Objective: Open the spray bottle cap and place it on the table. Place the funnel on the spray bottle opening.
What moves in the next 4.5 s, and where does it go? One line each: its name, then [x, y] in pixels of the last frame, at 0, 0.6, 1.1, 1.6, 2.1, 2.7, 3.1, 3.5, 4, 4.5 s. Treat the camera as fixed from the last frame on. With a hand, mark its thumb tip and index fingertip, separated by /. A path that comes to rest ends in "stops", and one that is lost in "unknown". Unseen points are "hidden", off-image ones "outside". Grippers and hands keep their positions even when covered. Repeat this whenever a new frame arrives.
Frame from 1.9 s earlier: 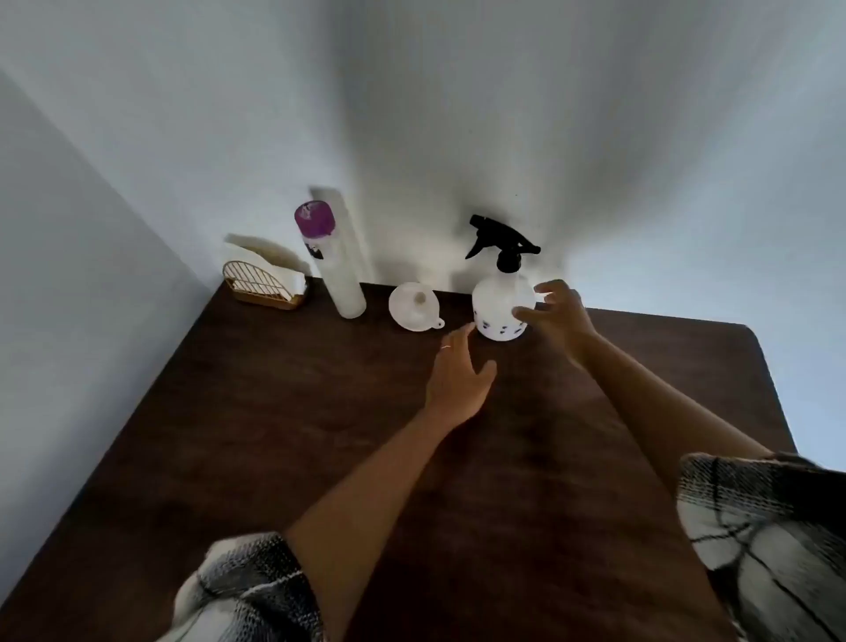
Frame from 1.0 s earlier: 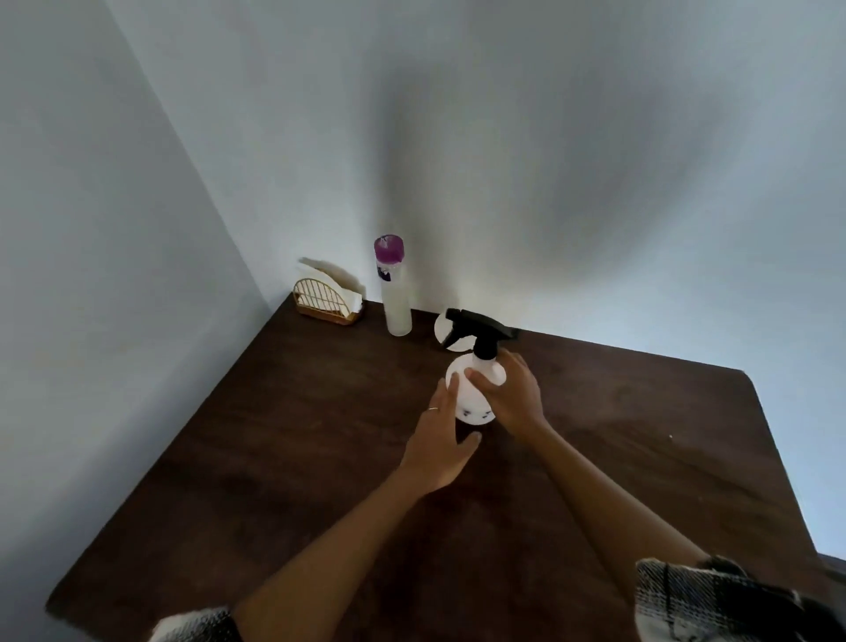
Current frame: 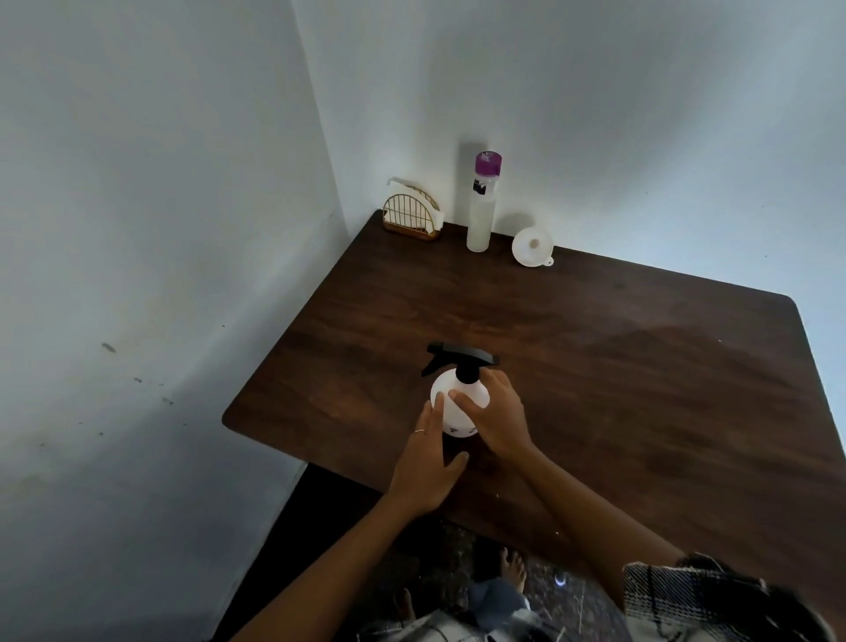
white spray bottle body: [459, 404] [464, 402] [472, 400] [473, 399] [470, 396] [471, 390] [470, 383] [470, 385] [471, 388] [465, 396]
black spray trigger head with tube: [461, 359] [459, 355] [467, 357] [467, 356] [465, 344] [486, 224] [530, 179] [531, 335] [524, 371] [525, 378]
left hand: [467, 449]/[438, 389] [478, 407]/[455, 368] [489, 394]/[454, 358] [487, 394]/[455, 357] [485, 393]/[449, 355] [486, 393]/[452, 353] [483, 388]/[451, 348] [485, 393]/[451, 353] [486, 395]/[450, 353] [458, 287]/[444, 275]
right hand: [453, 391]/[468, 369] [450, 369]/[471, 352] [457, 372]/[462, 343] [465, 374]/[462, 337] [467, 355]/[464, 326] [476, 240]/[497, 230] [516, 202]/[534, 219] [523, 342]/[545, 355] [511, 373]/[542, 386] [583, 306]/[581, 306]

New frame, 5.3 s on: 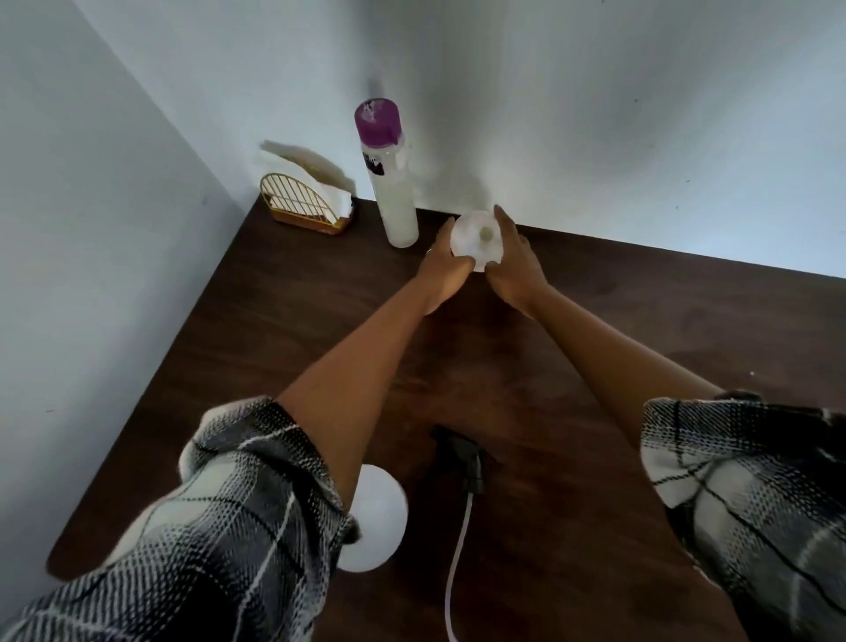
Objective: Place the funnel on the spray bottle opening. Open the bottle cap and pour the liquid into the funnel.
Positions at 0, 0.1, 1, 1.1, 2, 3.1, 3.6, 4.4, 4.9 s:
white spray bottle body: [373, 518] [373, 518] [370, 517] [370, 520] [372, 531] hidden hidden [353, 545] [353, 545]
white plastic funnel: [477, 240] [475, 250] [274, 550] [268, 560] [311, 541] [319, 540] stops
tall translucent bottle: [393, 196] [393, 196] [393, 196] [393, 196] [393, 196] [393, 196] [398, 208] [255, 282] [189, 324]
purple bottle cap: [378, 122] [378, 122] [378, 122] [378, 122] [378, 122] [378, 122] [393, 146] [106, 104] outside
left hand: [470, 268]/[451, 223] [460, 275]/[448, 231] [336, 537]/[332, 490] [340, 539]/[332, 493] [345, 539]/[325, 491] [390, 238]/[350, 191] [404, 192]/[395, 169] [258, 207]/[196, 152] [136, 284]/[74, 164]
right hand: [487, 264]/[498, 207] [498, 262]/[499, 210] [331, 452]/[304, 417] [326, 462]/[300, 427] [335, 469]/[332, 426] [368, 164]/[373, 85] [376, 155]/[389, 123] [38, 185]/[64, 51] outside

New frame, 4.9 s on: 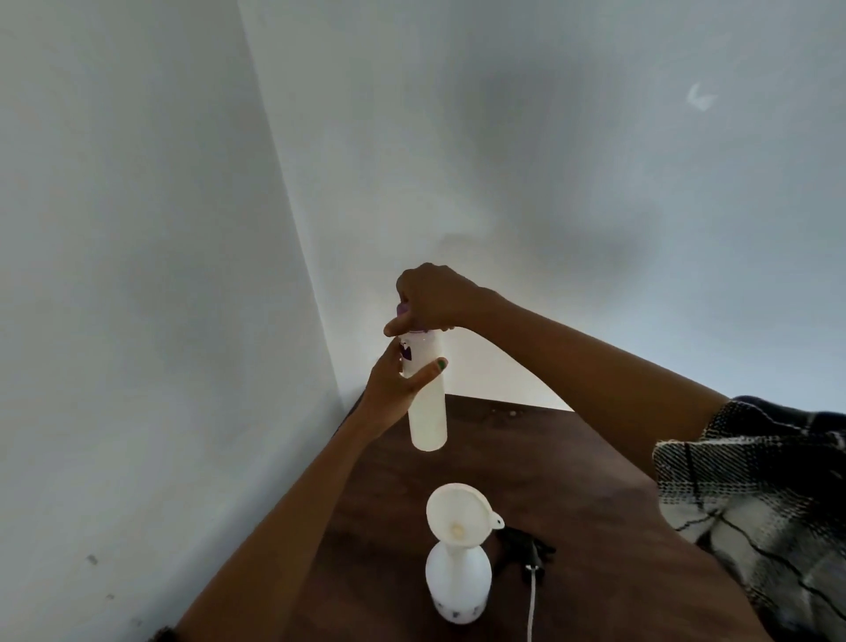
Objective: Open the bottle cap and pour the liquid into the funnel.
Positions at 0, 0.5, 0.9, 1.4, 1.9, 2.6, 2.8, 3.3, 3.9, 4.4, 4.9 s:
tall translucent bottle: [426, 389] [431, 393] [431, 397] [432, 397] [435, 408] [440, 407] [440, 410] [442, 404] [440, 394] [447, 399] [452, 403]
purple bottle cap: [407, 314] [420, 323] [423, 330] [428, 330] [429, 335] [438, 339] [437, 343] [442, 330] [553, 510] [562, 600] [564, 601]
left hand: [441, 360]/[416, 337] [446, 365]/[425, 338] [447, 369]/[427, 342] [450, 373]/[431, 346] [453, 382]/[435, 353] [457, 383]/[439, 355] [457, 386]/[439, 357] [458, 386]/[440, 361] [456, 383]/[440, 364] [464, 391]/[445, 373] [472, 393]/[453, 370]
right hand: [385, 328]/[408, 309] [380, 319]/[419, 310] [388, 332]/[416, 313] [414, 336]/[420, 328] [434, 362]/[405, 332] [416, 351]/[425, 341] [392, 340]/[434, 344] [436, 348]/[424, 320] [542, 527]/[553, 498] [552, 625]/[563, 583] [551, 498]/[559, 485]

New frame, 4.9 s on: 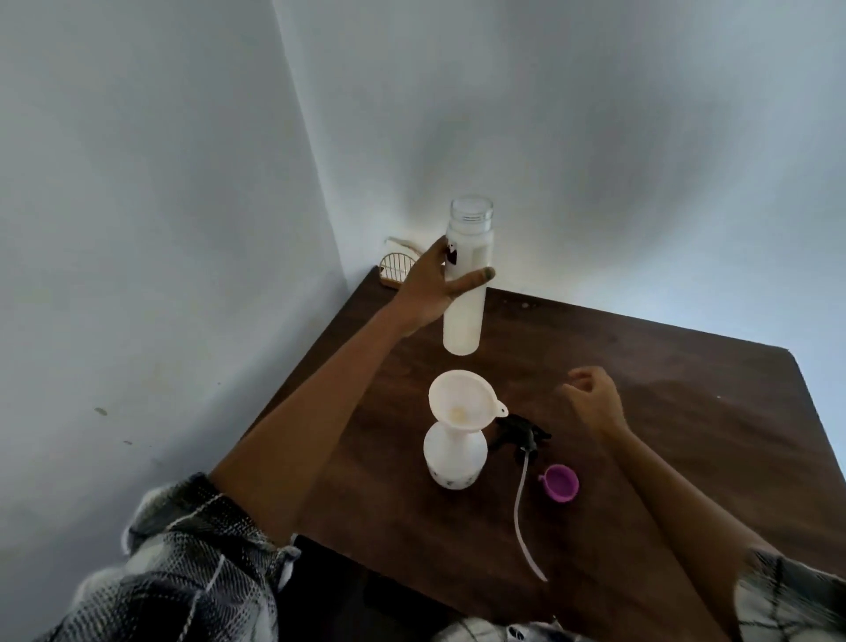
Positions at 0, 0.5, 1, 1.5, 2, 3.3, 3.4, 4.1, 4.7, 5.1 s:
tall translucent bottle: [467, 282] [489, 276] [523, 289] [539, 354] stops
left hand: [492, 270]/[472, 244] [512, 264]/[491, 236] [436, 319]/[449, 340] [451, 355]/[464, 377] stops
right hand: [558, 385]/[567, 374] [450, 280]/[477, 238] [507, 312]/[523, 279] [507, 372]/[521, 341] [500, 372]/[512, 343] [517, 375]/[513, 340] [516, 376]/[512, 340] [519, 371]/[511, 339] [511, 371]/[510, 338] [519, 369]/[510, 336]

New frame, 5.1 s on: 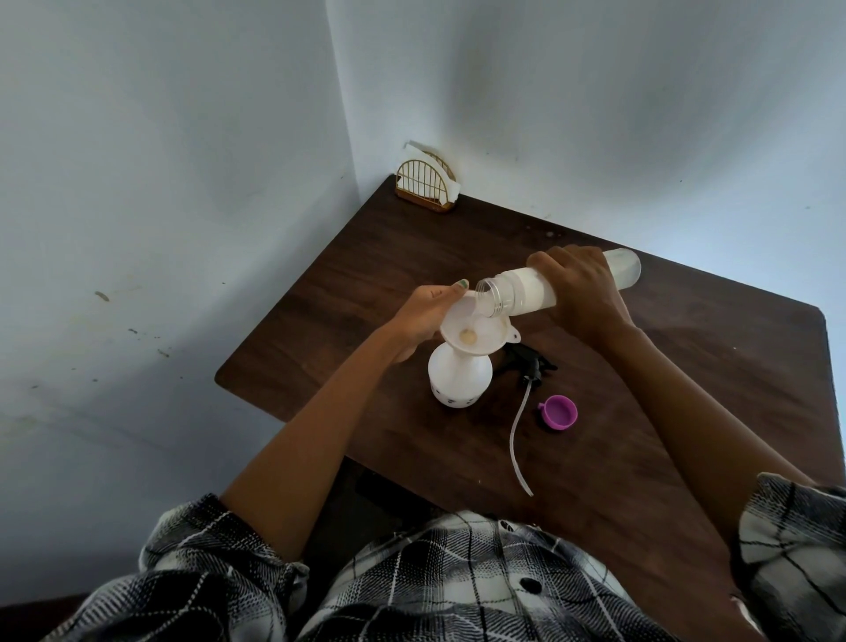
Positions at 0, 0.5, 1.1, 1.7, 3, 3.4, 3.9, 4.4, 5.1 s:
tall translucent bottle: [559, 283] [562, 283] [561, 280] [563, 277] [570, 269] [570, 272] [570, 269] stops
right hand: [537, 304]/[534, 267] [539, 303]/[535, 266] [541, 300]/[534, 263] [545, 295]/[539, 260] [551, 288]/[545, 252] [548, 288]/[545, 254] [549, 286]/[544, 252] stops

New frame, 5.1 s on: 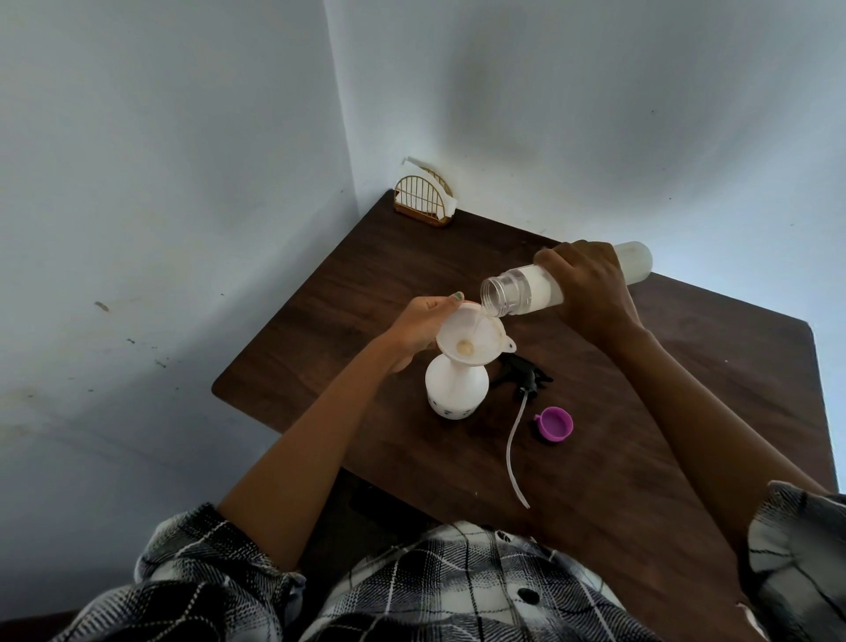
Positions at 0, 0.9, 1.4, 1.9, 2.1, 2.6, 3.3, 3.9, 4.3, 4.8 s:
right hand: [547, 294]/[542, 261] [546, 290]/[541, 262] [548, 290]/[542, 260] [551, 283]/[544, 258] stops

